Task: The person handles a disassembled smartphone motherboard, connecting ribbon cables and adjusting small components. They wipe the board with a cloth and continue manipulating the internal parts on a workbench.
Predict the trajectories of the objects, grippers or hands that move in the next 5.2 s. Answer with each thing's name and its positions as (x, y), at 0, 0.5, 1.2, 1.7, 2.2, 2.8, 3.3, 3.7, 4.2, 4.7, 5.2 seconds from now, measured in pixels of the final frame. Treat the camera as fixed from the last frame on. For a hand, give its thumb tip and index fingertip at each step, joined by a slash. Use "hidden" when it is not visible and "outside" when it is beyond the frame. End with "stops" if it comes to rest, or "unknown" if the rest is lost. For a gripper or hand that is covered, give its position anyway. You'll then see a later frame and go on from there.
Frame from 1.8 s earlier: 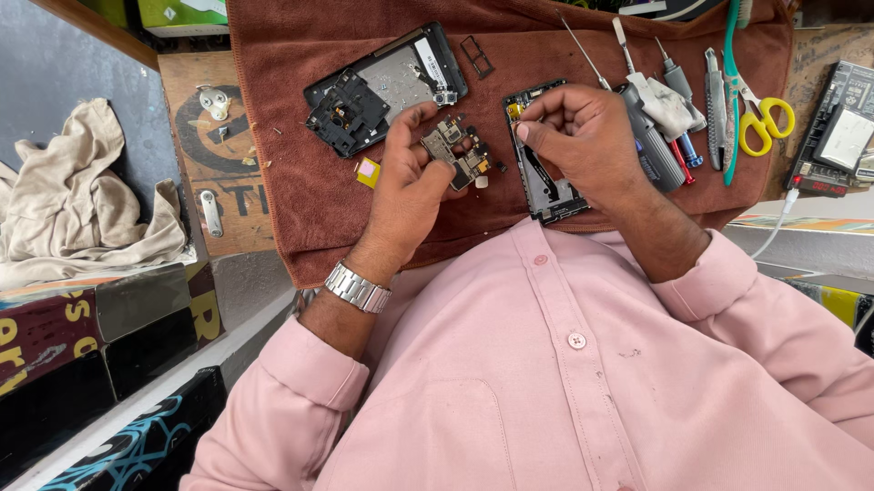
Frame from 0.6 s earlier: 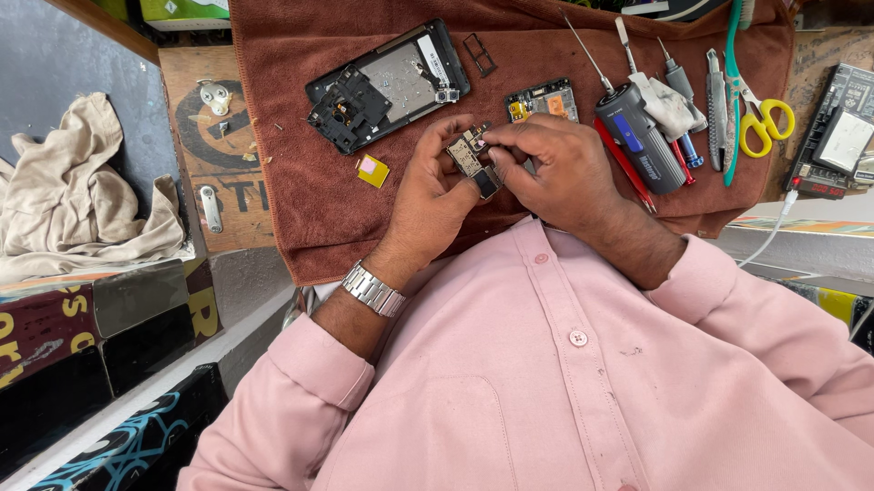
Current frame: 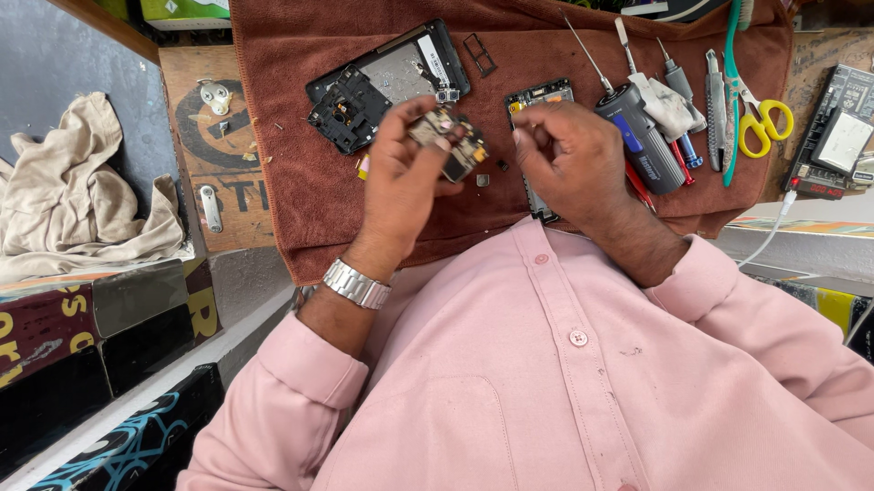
smartphone motherboard: (448, 143) (438, 140) (481, 166) (481, 164) (482, 167) (485, 168) (486, 171) (488, 173) (489, 184) stops
small silver shield cover: (482, 180) (488, 172) (498, 160) (493, 168) (502, 163) (513, 158) (501, 166) (503, 165) (494, 167) (485, 164) (487, 163)
left hand: (444, 141)/(433, 100) (428, 144)/(413, 95) (494, 174)/(492, 170) (489, 172)/(494, 179) (497, 179)/(495, 194) (478, 180)/(474, 151) (492, 172)/(494, 176) (483, 173)/(490, 159) (482, 186)/(485, 146) (487, 176)/(474, 159) (486, 176)/(474, 163)
right hand: (519, 133)/(519, 122) (488, 193)/(491, 186) (506, 173)/(508, 163) (505, 182)/(507, 171) (492, 198)/(497, 170) (523, 155)/(521, 155) (505, 182)/(508, 154) (510, 176)/(511, 157) (504, 176)/(502, 158) (500, 181)/(497, 165) (512, 166)/(511, 138)

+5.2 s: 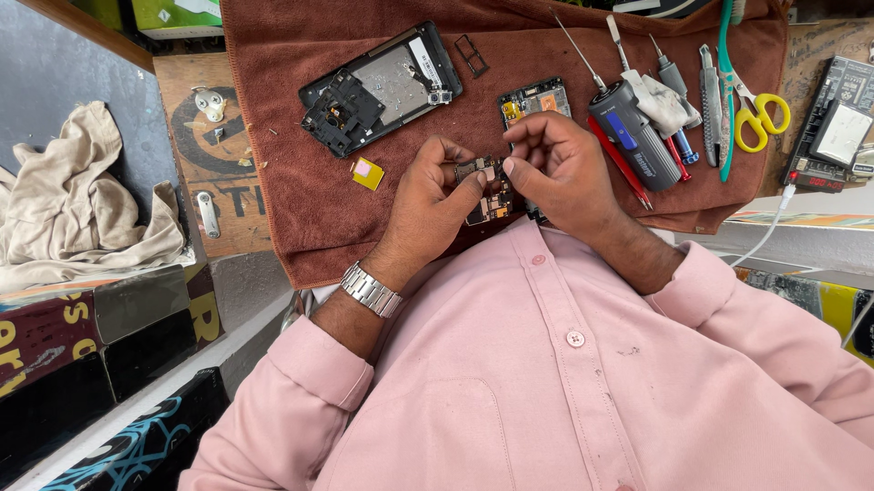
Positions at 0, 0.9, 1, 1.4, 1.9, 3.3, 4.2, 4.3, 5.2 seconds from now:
smartphone motherboard: (485, 190) (493, 186) (493, 186) (488, 189) (488, 197) (445, 153) (320, 115) (337, 120) (372, 127)
yellowish metal shield plate with thermal pad: (366, 172) (366, 172) (366, 172) (366, 172) (366, 172) (366, 172) (397, 189) (400, 192) (402, 199)
left hand: (481, 176)/(470, 164) (491, 183)/(480, 173) (495, 182)/(488, 179) (491, 182)/(484, 185) (495, 189)/(487, 190) (437, 135)/(444, 130) (257, 109)/(297, 97) (285, 111)/(319, 97) (331, 111)/(362, 105)
right hand: (508, 166)/(506, 138) (506, 173)/(503, 172) (506, 172)/(503, 174) (502, 175)/(500, 173) (501, 188)/(502, 188) (482, 183)/(483, 149) (387, 197)/(376, 179) (401, 202)/(391, 189) (411, 226)/(417, 214)

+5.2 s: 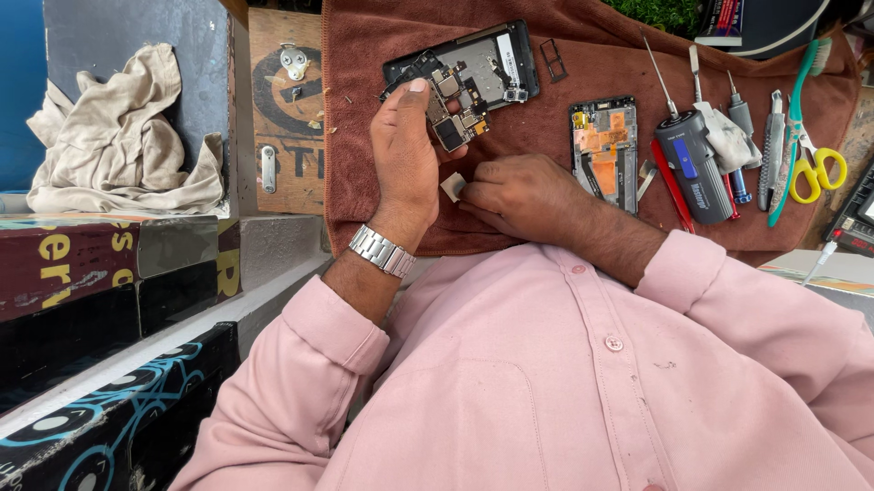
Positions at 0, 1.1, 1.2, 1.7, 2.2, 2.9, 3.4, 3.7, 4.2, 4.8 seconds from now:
smartphone motherboard: (451, 106) (455, 107) (456, 108) (524, 141) (544, 162) (548, 164) (536, 146) (536, 146) (526, 138) (541, 151)
yellowish metal shield plate with thermal pad: (453, 185) (457, 179) (475, 176) (573, 155) (551, 164) (567, 152) (562, 170) (564, 167) (562, 166) (555, 172)
left hand: (416, 83)/(444, 83) (425, 83)/(451, 83) (425, 85)/(449, 84) (521, 146)/(520, 93) (554, 168)/(549, 176) (530, 157)/(548, 139) (524, 165)/(499, 84) (529, 161)/(517, 95) (525, 151)/(489, 110) (545, 176)/(524, 110)
right hand: (465, 210)/(473, 200) (473, 199)/(469, 184) (482, 189)/(480, 175) (605, 150)/(590, 159) (588, 160)/(577, 166) (603, 158)/(595, 152) (589, 173)/(597, 150) (591, 168)/(591, 143) (589, 173)/(592, 151) (579, 177)/(579, 154)

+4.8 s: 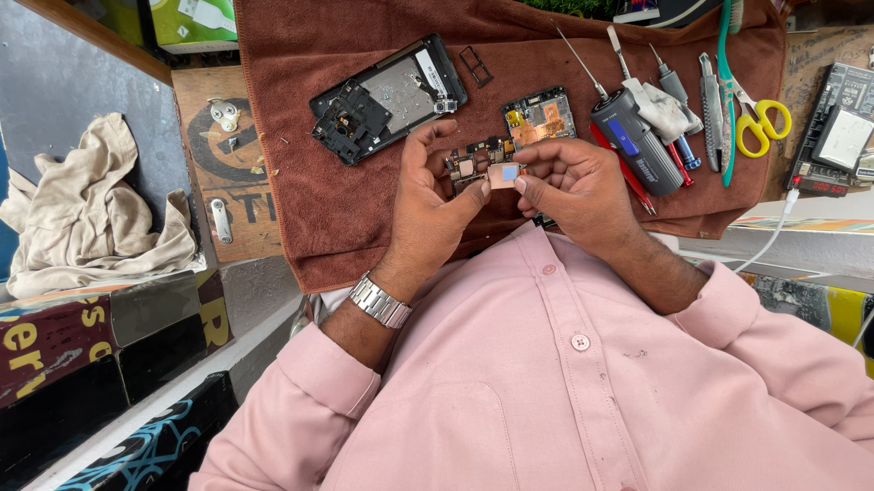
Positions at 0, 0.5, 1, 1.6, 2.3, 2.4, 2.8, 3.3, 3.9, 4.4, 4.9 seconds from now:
smartphone motherboard: (478, 162) (476, 162) (477, 165) (470, 160) (475, 165) (469, 165) (472, 165) (500, 167) (505, 175) stops
yellowish metal shield plate with thermal pad: (504, 175) (502, 177) (503, 180) (526, 162) (525, 173) (527, 173) (520, 167) (507, 174) (502, 180) stops
left hand: (486, 185)/(454, 125) (486, 186)/(455, 127) (485, 187)/(459, 131) (478, 183)/(443, 119) (469, 163)/(469, 144) (469, 160)/(473, 138) (482, 186)/(467, 146) (494, 198)/(499, 149) (502, 206)/(510, 154) (504, 197)/(510, 157) (501, 196)/(510, 164)
right hand: (522, 180)/(518, 157) (520, 183)/(516, 162) (521, 182)/(517, 162) (546, 155)/(537, 141) (545, 161)/(533, 150) (546, 161)/(532, 150) (544, 162)/(534, 148) (528, 172)/(526, 161) (523, 177)/(520, 168) stops

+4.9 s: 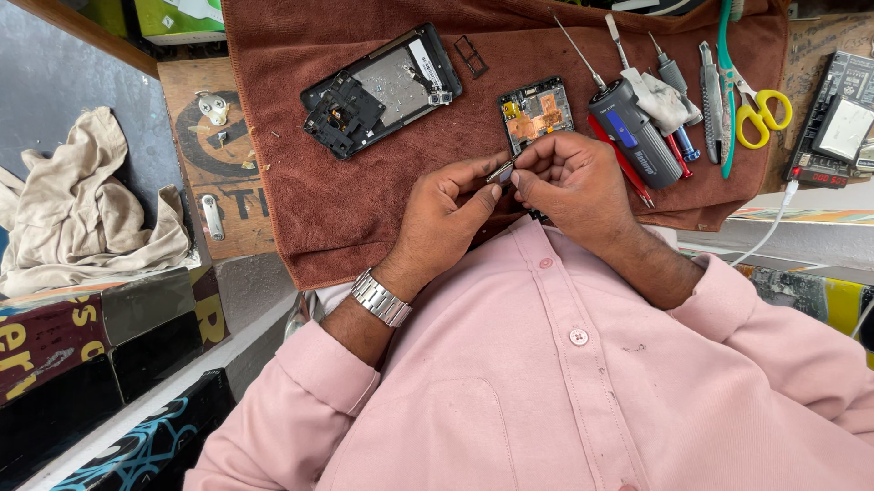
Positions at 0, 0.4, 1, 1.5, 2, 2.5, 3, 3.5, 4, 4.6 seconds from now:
left hand: (498, 191)/(507, 157) (499, 192)/(503, 178) (498, 184)/(502, 171) (498, 186)/(502, 175) (493, 179)/(496, 161) (497, 183)/(495, 165) (502, 190)/(502, 177) (478, 166)/(494, 183) (481, 171)/(492, 195) (494, 184)/(489, 184)

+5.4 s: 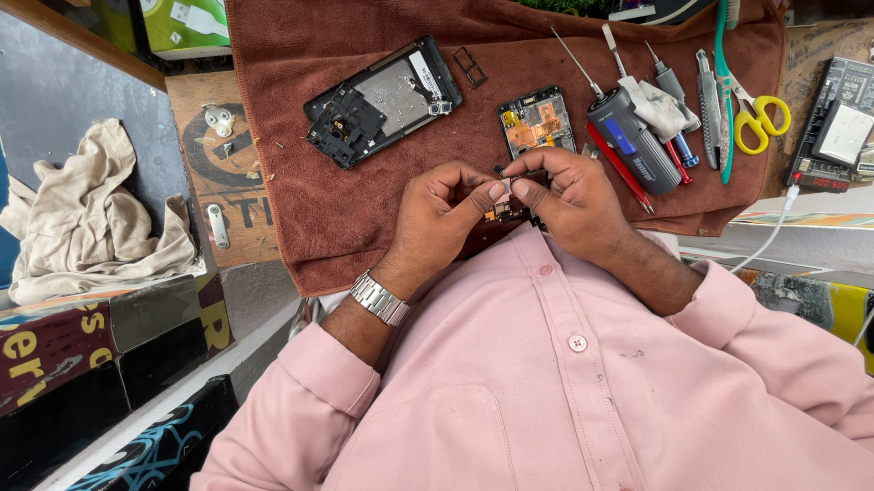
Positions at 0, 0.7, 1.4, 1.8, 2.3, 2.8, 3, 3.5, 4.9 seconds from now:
smartphone motherboard: (507, 199) (508, 191) (491, 209) (492, 189) (500, 183) (502, 174) (500, 176) (500, 156) (459, 162)
yellowish metal shield plate with thermal pad: hidden hidden hidden (480, 191) (489, 182) (494, 169) (488, 165) hidden hidden
left hand: (499, 191)/(495, 192) (493, 185)/(489, 186) (499, 211)/(488, 204) (507, 201)/(488, 193) (480, 171)/(491, 178) (478, 170)/(481, 164) (473, 165)/(477, 161) (466, 169)/(445, 127) (439, 157)/(443, 135)
right hand: (518, 188)/(506, 178) (534, 161)/(512, 149) (507, 198)/(497, 190) (519, 178)/(510, 170) (525, 171)/(519, 161) (535, 163)/(526, 153) (530, 170)/(520, 156) (536, 175)/(538, 158) (540, 159)/(537, 149)

